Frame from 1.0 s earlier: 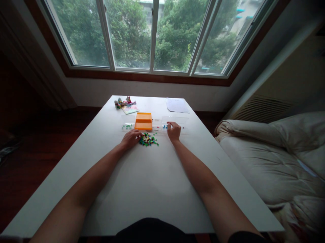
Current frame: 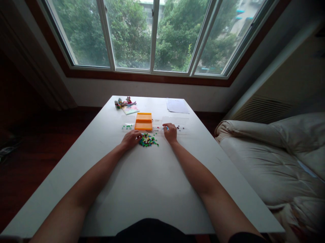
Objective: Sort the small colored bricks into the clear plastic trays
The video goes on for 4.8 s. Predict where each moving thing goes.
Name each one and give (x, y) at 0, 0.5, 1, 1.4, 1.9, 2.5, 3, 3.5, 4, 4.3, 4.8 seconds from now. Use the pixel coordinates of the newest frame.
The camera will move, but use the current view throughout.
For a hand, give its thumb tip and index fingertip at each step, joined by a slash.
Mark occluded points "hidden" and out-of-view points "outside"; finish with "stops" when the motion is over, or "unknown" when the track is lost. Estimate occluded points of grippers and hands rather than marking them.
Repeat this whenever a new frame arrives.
pile of small colored bricks: (148, 140) (148, 141) (148, 141) (147, 142) (147, 142) (147, 142) (147, 142) (147, 142) (142, 143) stops
left hand: (140, 138)/(142, 138) (143, 140)/(146, 139) (144, 141)/(146, 141) (142, 136)/(143, 137) (131, 129)/(132, 128) (126, 128)/(128, 126) (126, 128)/(127, 121) (129, 130)/(133, 128) (131, 131)/(135, 130) stops
right hand: (166, 127)/(163, 126) (165, 127)/(162, 126) (164, 127)/(162, 127) (164, 127)/(161, 127) (159, 130)/(156, 130) (159, 130)/(156, 130) (159, 130)/(156, 130) (145, 143)/(146, 143) (140, 148)/(141, 143) stops

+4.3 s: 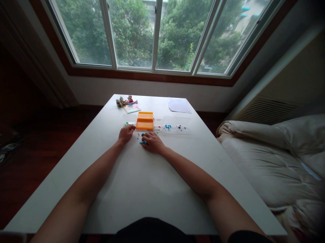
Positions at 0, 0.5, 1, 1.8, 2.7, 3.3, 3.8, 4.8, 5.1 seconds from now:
left hand: (132, 130)/(136, 129) (133, 130)/(136, 129) (133, 130)/(137, 129) (143, 144)/(141, 144) (135, 134)/(136, 134) stops
right hand: (143, 145)/(143, 142) (142, 145)/(141, 143) (141, 145)/(141, 145) (167, 125)/(165, 123) (150, 135)/(148, 134) (141, 137)/(138, 134) (140, 136)/(139, 135) (138, 138)/(137, 137) (138, 137)/(137, 137)

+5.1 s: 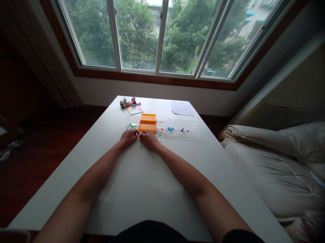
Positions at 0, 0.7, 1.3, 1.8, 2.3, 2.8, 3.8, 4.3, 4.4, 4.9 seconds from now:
left hand: (138, 136)/(139, 135) (136, 133)/(137, 133) (135, 130)/(134, 129) (126, 124)/(127, 123) (131, 127)/(132, 123) (134, 130)/(136, 129) (136, 132)/(138, 132) (142, 138)/(144, 138) stops
right hand: (141, 138)/(140, 139) (171, 124)/(170, 124) (160, 128)/(159, 128) (158, 130)/(156, 130) (154, 131)/(153, 131) (142, 144)/(137, 140) (145, 137)/(145, 137) (175, 124)/(174, 125) (173, 124)/(172, 125) (168, 125)/(167, 126)

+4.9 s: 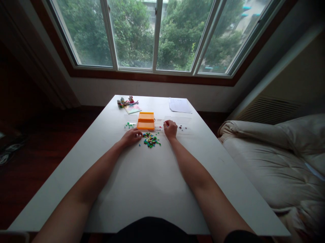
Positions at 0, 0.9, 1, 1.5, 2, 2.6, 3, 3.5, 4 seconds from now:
left hand: (141, 137)/(142, 136) (141, 133)/(142, 133) (140, 128)/(141, 129) (139, 123)/(140, 122) (147, 135)/(148, 134) (146, 137)/(148, 137) stops

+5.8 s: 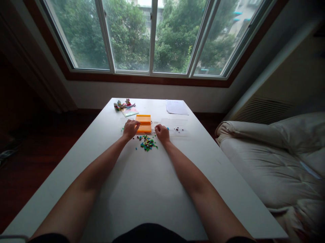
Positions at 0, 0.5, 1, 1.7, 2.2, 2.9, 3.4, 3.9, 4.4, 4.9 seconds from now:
small blue brick: (136, 148) (136, 148) (136, 148) (136, 148) (136, 148) (136, 148) (136, 148) (147, 138) (157, 129) hidden
left hand: (139, 126)/(141, 125) (144, 136)/(143, 136) (143, 139)/(143, 139) (140, 135)/(141, 135) (127, 128)/(128, 127) (127, 128)/(128, 125) (127, 129)/(128, 126) (129, 130)/(130, 127) (132, 132)/(134, 131) (136, 137)/(138, 136)
right hand: (156, 128)/(156, 129) (151, 134)/(151, 134) (155, 132)/(154, 133) (156, 132)/(155, 133) (155, 133)/(155, 133) (153, 134)/(152, 135) (138, 149)/(137, 147) (137, 151)/(136, 150) (158, 129)/(158, 129) (168, 126)/(168, 125)

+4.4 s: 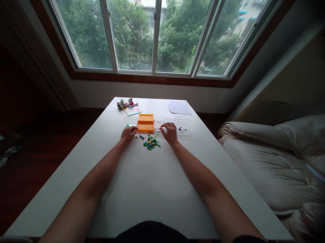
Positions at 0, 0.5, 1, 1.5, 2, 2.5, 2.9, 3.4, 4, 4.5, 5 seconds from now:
left hand: (136, 131)/(138, 130) (139, 135)/(141, 135) (139, 135)/(140, 135) (139, 134)/(139, 133) (139, 134)/(139, 134) (138, 138)/(139, 138) (136, 132)/(136, 132) stops
right hand: (161, 128)/(161, 128) (172, 125)/(171, 124) (148, 138)/(147, 136) (142, 145)/(140, 142) (146, 140)/(144, 139) stops

